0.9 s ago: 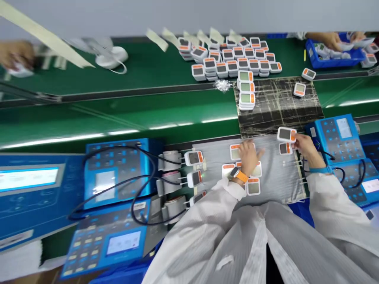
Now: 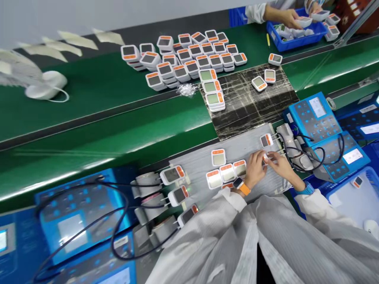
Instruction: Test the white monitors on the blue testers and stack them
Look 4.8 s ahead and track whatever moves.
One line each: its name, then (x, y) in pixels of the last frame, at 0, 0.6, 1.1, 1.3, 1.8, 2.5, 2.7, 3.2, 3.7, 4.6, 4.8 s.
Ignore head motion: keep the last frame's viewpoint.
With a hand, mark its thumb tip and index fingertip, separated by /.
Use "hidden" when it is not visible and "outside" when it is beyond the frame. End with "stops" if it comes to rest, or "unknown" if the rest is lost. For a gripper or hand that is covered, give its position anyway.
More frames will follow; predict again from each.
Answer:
white and orange monitor: (265, 158) (270, 158) (271, 158) (272, 157) (270, 157) (273, 157) (277, 155) stops
white and orange monitor: (240, 167) (240, 167) (240, 167) (240, 167) (240, 167) (240, 167) (240, 167) (241, 164) (246, 168) (281, 172) (282, 173)
left hand: (263, 165)/(266, 150) (271, 164)/(270, 151) (272, 163)/(273, 151) (273, 163)/(273, 151) (272, 163)/(272, 151) (277, 161)/(276, 152) (282, 161)/(280, 151) (252, 164)/(237, 158) (252, 170)/(244, 159) (283, 176)/(280, 167) (284, 176)/(281, 167)
right hand: (267, 158)/(267, 154) (277, 151)/(275, 155) (277, 151)/(275, 154) (278, 153)/(275, 155) (278, 156)/(276, 159) (280, 155)/(277, 159) (283, 155)/(280, 158) (269, 164)/(262, 160) (242, 163)/(247, 164) (288, 168)/(282, 167) (288, 167)/(283, 167)

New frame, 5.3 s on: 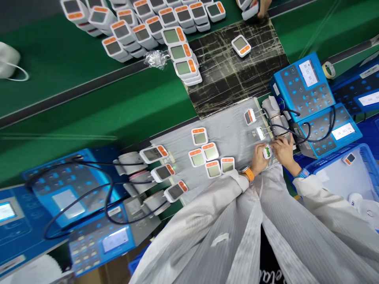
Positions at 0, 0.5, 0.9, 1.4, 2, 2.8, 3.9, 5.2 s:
white and orange monitor: (153, 154) (153, 154) (153, 154) (153, 154) (153, 154) (153, 154) (153, 154) (205, 114)
left hand: (270, 155)/(267, 147) (270, 155)/(268, 146) (270, 155)/(268, 146) (270, 155)/(270, 146) (273, 156)/(275, 145) (226, 161)/(227, 156) (210, 177)/(205, 172) unknown
right hand: (272, 145)/(269, 146) (273, 148)/(270, 149) (273, 150)/(271, 152) (273, 150)/(272, 153) (276, 149)/(273, 152) (261, 136)/(269, 130) (203, 163)/(198, 160) (209, 115)/(212, 108)

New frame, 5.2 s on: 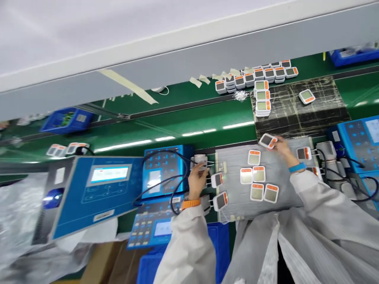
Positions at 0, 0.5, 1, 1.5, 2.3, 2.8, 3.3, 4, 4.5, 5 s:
white and orange monitor: (217, 180) (217, 180) (217, 180) (217, 180) (215, 181) (243, 157) (272, 130) (313, 91) (313, 91) hidden
white and orange monitor: (221, 200) (221, 200) (221, 200) (221, 200) (221, 200) (221, 200) (223, 200) (239, 169) (303, 111) hidden

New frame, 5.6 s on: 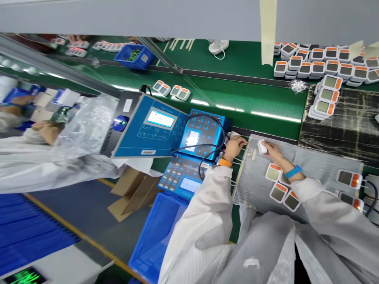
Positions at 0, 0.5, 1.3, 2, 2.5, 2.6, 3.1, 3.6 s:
white and orange monitor: (262, 147) (257, 147) (249, 147) stops
white and orange monitor: (274, 172) (274, 172) hidden hidden hidden hidden (273, 173) (248, 164)
left hand: (244, 143)/(246, 144) (243, 142)/(245, 144) (243, 150)/(244, 151) (244, 149)/(244, 151) (246, 154)/(246, 144) (247, 155)/(248, 144) (238, 157)/(239, 155) (241, 161)/(241, 161)

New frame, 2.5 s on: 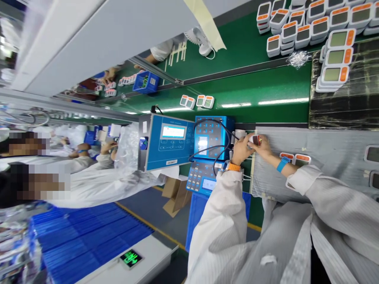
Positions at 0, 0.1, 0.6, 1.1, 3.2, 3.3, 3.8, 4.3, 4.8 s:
white and orange monitor: hidden hidden (286, 161) (257, 156) stops
white and orange monitor: (302, 163) (302, 163) (302, 163) (302, 163) (302, 163) (302, 163) (302, 161) (257, 174) (257, 175)
left hand: (254, 147)/(253, 136) (256, 147)/(255, 136) (248, 151)/(248, 148) (251, 154)/(251, 154) (255, 163)/(251, 150) (255, 163)/(253, 150) (248, 175)/(251, 175) (250, 172)/(251, 173) (251, 172)/(252, 174)
right hand: (249, 143)/(256, 137) (256, 148)/(260, 139) (285, 169)/(282, 157) (258, 151)/(255, 153) (249, 165)/(254, 155) (263, 167)/(264, 159) (297, 167)/(299, 155) (257, 169)/(253, 173) (255, 170)/(254, 173)

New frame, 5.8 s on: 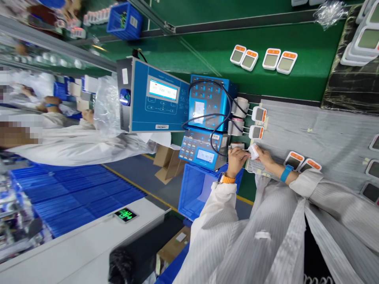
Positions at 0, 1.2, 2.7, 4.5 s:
white and orange monitor: (238, 54) (238, 54) (284, 69) (284, 131)
white and orange monitor: (249, 60) (249, 60) (298, 74) (297, 136)
white and orange monitor: (271, 59) (271, 59) (324, 153) (314, 147)
white and orange monitor: (287, 62) (287, 62) (340, 163) (327, 157)
left hand: (249, 154)/(250, 156) (251, 157)/(248, 146) (302, 84)/(290, 67) (368, 174)/(377, 157)
right hand: (253, 145)/(252, 151) (245, 154)/(249, 149) (320, 161)/(323, 150) outside

